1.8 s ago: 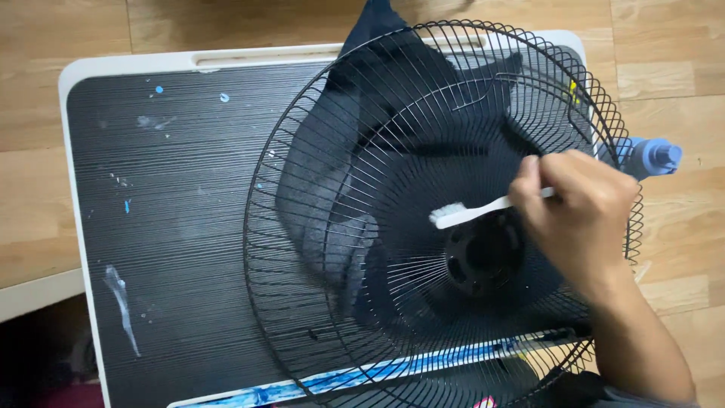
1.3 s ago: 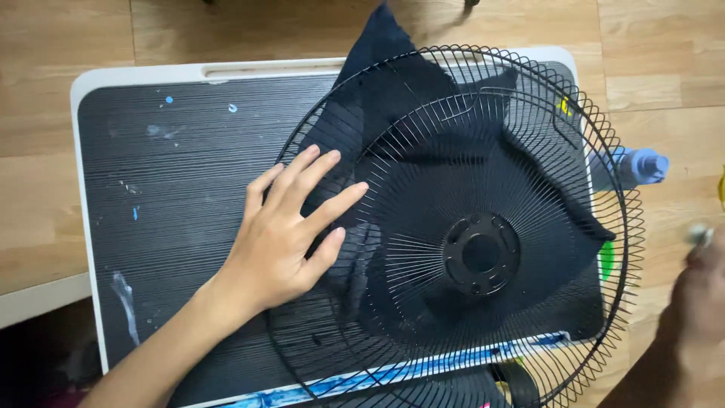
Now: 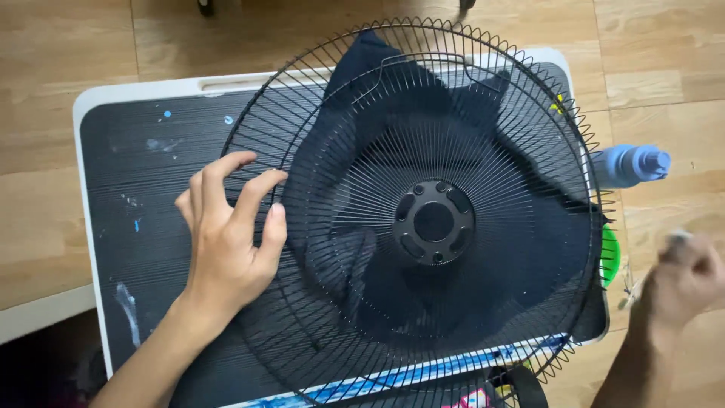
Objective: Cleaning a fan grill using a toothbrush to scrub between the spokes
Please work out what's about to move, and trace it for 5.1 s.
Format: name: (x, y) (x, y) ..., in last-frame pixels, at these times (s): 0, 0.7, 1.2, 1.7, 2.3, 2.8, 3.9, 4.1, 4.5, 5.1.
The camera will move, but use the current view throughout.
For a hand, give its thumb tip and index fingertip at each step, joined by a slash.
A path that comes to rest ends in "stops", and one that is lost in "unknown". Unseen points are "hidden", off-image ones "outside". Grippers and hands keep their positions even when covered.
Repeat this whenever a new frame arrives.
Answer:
white toothbrush: (679, 239) hidden hidden hidden (451, 102) (400, 138) (402, 149) (386, 168) (383, 143) (414, 106)
left hand: (277, 208)/(281, 178) (282, 206)/(288, 154) (285, 205)/(292, 149) (286, 208)/(293, 151) (296, 220)/(292, 160) (298, 221)/(291, 155) (300, 225)/(294, 160) (300, 227)/(294, 161) (306, 235)/(295, 168) (309, 241)/(297, 175)
right hand: (698, 233)/(671, 265) (585, 310)/(586, 314) (592, 296)/(588, 300) (626, 263)/(615, 267) (481, 78)/(505, 106) (447, 72)/(467, 99) (432, 88)/(448, 113) (422, 95)/(437, 123) (395, 80)/(419, 103) (440, 63)/(450, 88)

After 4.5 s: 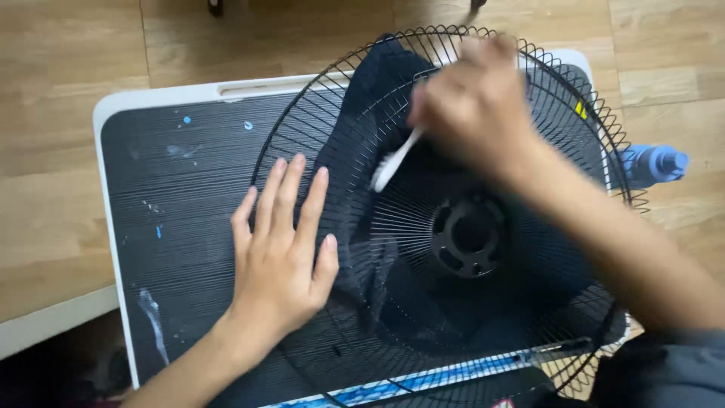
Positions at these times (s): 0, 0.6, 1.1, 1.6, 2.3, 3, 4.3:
white toothbrush: (406, 147) (439, 110) (381, 166) (360, 184) (382, 157) (398, 123) (363, 193)
left hand: (332, 240)/(323, 174) (335, 245)/(324, 180) (335, 249)/(315, 182) (333, 250)/(308, 183) (333, 247)/(308, 179) (337, 246)/(311, 175) (343, 251)/(303, 171)
right hand: (420, 84)/(443, 108) (467, 67)/(476, 93) (426, 101)/(444, 136) (399, 113)/(435, 150) (413, 102)/(439, 141) (433, 79)/(448, 120) (404, 123)/(434, 159)

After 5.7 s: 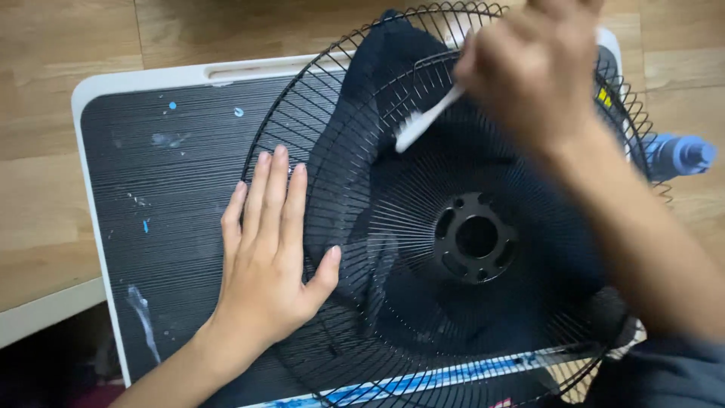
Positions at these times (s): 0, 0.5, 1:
white toothbrush: (437, 109) (415, 133) (382, 212)
right hand: (468, 41)/(485, 80) (425, 70)/(443, 99) (387, 125)/(409, 141)

